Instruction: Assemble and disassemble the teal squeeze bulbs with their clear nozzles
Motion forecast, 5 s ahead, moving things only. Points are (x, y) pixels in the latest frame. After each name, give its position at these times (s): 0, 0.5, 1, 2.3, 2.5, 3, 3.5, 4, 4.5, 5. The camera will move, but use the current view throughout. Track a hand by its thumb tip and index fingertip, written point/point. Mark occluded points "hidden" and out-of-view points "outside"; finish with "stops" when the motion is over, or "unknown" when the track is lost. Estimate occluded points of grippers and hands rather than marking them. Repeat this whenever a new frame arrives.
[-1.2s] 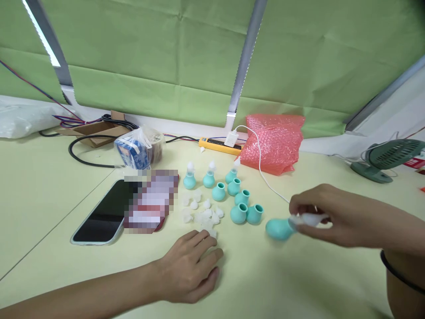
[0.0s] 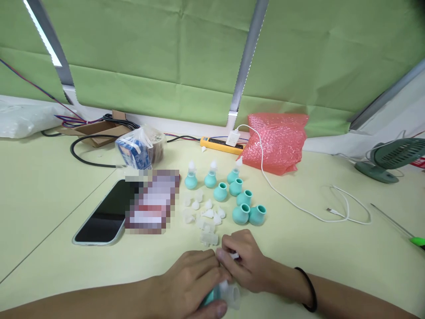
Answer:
teal squeeze bulb: (211, 296) (205, 286) (209, 277) (230, 289) (230, 290) (226, 291) (225, 288) (223, 281) (228, 287) (228, 290)
clear nozzle body: (230, 293) (224, 265) (222, 245) (225, 248) (224, 249) (222, 252) (222, 250) (223, 244) (225, 246) (224, 249)
white pointed nozzle tip: (233, 255) (220, 235) hidden (231, 229) stops
left hand: (227, 309)/(234, 288) (214, 261)/(226, 259) (214, 246)/(221, 246) (214, 250)/(219, 255) (212, 252)/(217, 259) (210, 255)/(213, 264) (214, 256)/(223, 242) (214, 249)/(220, 251) (216, 246)/(220, 253) (212, 250)/(218, 258)
right hand: (217, 252)/(234, 266) (220, 238)/(218, 238) (218, 252)/(217, 251) (220, 246)/(231, 256) (219, 250)/(229, 258) (216, 254)/(227, 260) (220, 249)/(228, 257) (220, 242)/(228, 252) (221, 243)/(230, 254) (218, 248)/(229, 258)

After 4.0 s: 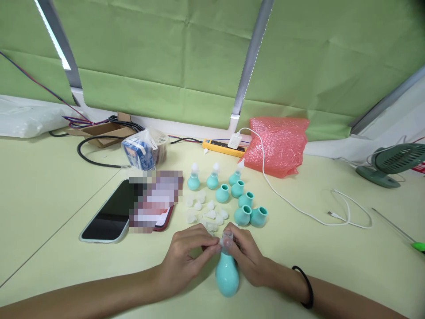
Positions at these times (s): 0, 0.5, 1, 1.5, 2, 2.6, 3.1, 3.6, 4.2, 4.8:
teal squeeze bulb: (227, 276) (232, 281) (232, 284) (232, 279) (235, 275) (212, 257) (214, 269) (218, 278) (215, 247) (207, 232)
clear nozzle body: (226, 242) (228, 244) (227, 246) (228, 243) (234, 240) (234, 247) (240, 263) (235, 250) (223, 220) hidden
left hand: (218, 247)/(224, 249) (219, 244)/(224, 250) (216, 248)/(221, 255) (213, 245)/(216, 256) (211, 233)/(213, 237) (222, 264)/(227, 241) (227, 282)/(225, 272) (228, 286)/(231, 275) (221, 252)/(227, 238) (209, 238)/(218, 226)
right hand: (223, 240)/(230, 250) (224, 241)/(233, 253) (222, 246)/(232, 256) (224, 240)/(233, 251) (231, 237)/(238, 247) (231, 250)/(230, 249) (227, 262)/(243, 271) (221, 233)/(239, 250) (224, 228)/(223, 216) (235, 209)/(229, 197)

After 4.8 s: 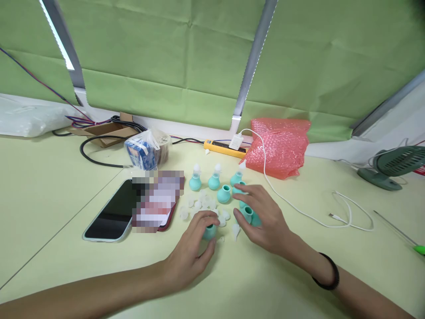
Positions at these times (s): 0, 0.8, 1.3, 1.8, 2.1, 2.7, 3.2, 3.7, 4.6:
teal squeeze bulb: (210, 232) (210, 228) (284, 185) (272, 196) (265, 202) stops
teal squeeze bulb: (214, 183) (223, 170) (246, 185) (297, 218) (262, 274) (251, 274) (246, 281) (248, 282) (248, 275)
clear nozzle body: (216, 174) (227, 160) (244, 172) (279, 197) (241, 263) (232, 265) (225, 279) (227, 279) (226, 267)
white pointed nozzle tip: (218, 167) (230, 153) (241, 163) (262, 182) (232, 260) (221, 262) (215, 212) hidden hidden
left hand: (212, 239)/(221, 227) (208, 242)/(224, 243) (282, 191)/(291, 190) (265, 180)/(270, 182) (240, 233)/(234, 232) (227, 243)/(210, 272) (208, 213)/(214, 210) (213, 221)/(212, 211) (213, 233)/(215, 235)
right hand: (238, 209)/(232, 198) (226, 164)/(221, 157) unknown

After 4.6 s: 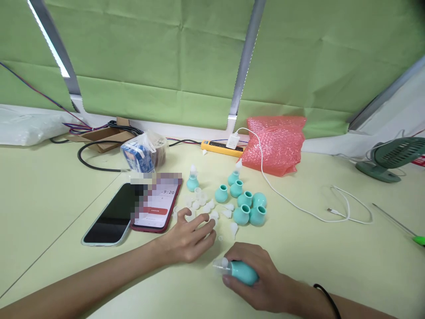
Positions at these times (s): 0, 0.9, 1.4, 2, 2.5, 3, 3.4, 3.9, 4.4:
teal squeeze bulb: (244, 273) (242, 258) (241, 260) (242, 267) (241, 270) (240, 270) (240, 269) (246, 259) (245, 276)
clear nozzle body: (222, 266) (224, 252) (226, 252) (222, 260) (219, 266) (218, 267) (219, 264) (225, 251) (222, 272)
left hand: (208, 232)/(210, 234) (219, 255)/(220, 258) (218, 261)/(218, 261) (219, 254)/(220, 262) (201, 211)/(200, 213) (192, 221)/(193, 217) (179, 213)/(193, 218) (202, 220)/(202, 220) (233, 287)/(220, 278)
right hand: (228, 278)/(227, 267) (229, 258)/(233, 252) (228, 256)/(232, 255) (227, 268)/(232, 268) (226, 272)/(232, 273) (226, 272)/(233, 273) (226, 270)/(233, 271) (229, 259)/(234, 252) (228, 288)/(230, 270)

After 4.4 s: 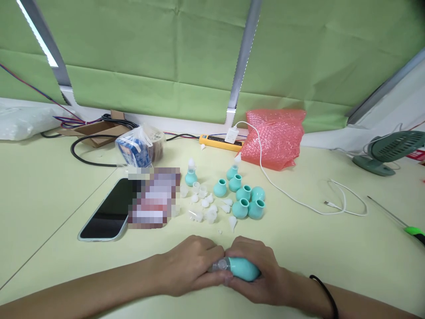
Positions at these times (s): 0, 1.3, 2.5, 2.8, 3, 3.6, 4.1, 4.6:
teal squeeze bulb: (244, 269) (276, 171) (259, 180) (256, 180) stops
teal squeeze bulb: (191, 178) (191, 178) (191, 178) (191, 178) (191, 178) (189, 180) (203, 197) (248, 232)
clear nozzle body: (191, 169) (191, 169) (191, 169) (191, 169) (191, 169) (191, 171) (203, 179) (242, 220)
white pointed nozzle tip: (191, 163) (191, 163) (191, 163) (191, 163) (191, 163) (192, 163) (203, 167) (233, 211)
left hand: (232, 280)/(218, 271) (182, 195)/(177, 195) (177, 203)/(176, 206) (187, 203)/(191, 200) (193, 191)/(195, 181) (196, 167)/(191, 166) (209, 174)/(200, 176) (241, 223)/(242, 213)
right hand: (227, 280)/(229, 263) (275, 166)/(276, 162) (263, 175)/(262, 174) (261, 176)/(259, 175) (260, 176)/(258, 173) (266, 197)/(255, 189) (267, 199)/(269, 199) (257, 225)/(252, 203)

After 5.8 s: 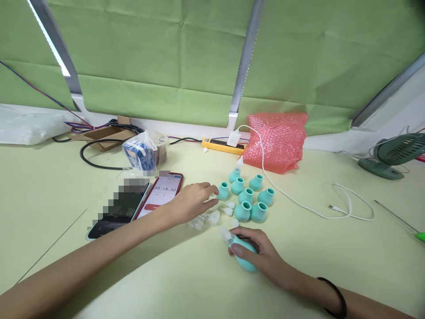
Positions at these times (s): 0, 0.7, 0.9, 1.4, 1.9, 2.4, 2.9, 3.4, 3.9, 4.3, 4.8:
teal squeeze bulb: (244, 254) (245, 254) (245, 254) (243, 256) (243, 255) (242, 257) (241, 258) (244, 260) (251, 276) (256, 285) (269, 278)
clear nozzle body: (227, 236) (227, 240) (227, 241) (228, 244) (225, 238) (225, 246) (221, 249) (225, 254) (228, 268) (232, 283) (237, 305)
left hand: (218, 201)/(219, 198) (223, 236)/(216, 248) (218, 234)/(215, 246) (221, 240)/(221, 246) (220, 233)/(220, 240) (219, 244)/(222, 251) (220, 210)/(216, 218) (206, 194)/(208, 200) (222, 275)/(222, 274) (225, 289)/(220, 289) (220, 304)/(214, 302)
right hand: (231, 246)/(227, 242) (230, 241)/(235, 251) (229, 241)/(232, 248) (229, 250)/(228, 254) (228, 246)/(231, 253) (227, 252)/(228, 256) (230, 260)/(229, 261) (230, 269)/(229, 252) (233, 292)/(240, 279) (242, 313)/(245, 294) (264, 300)/(262, 281)

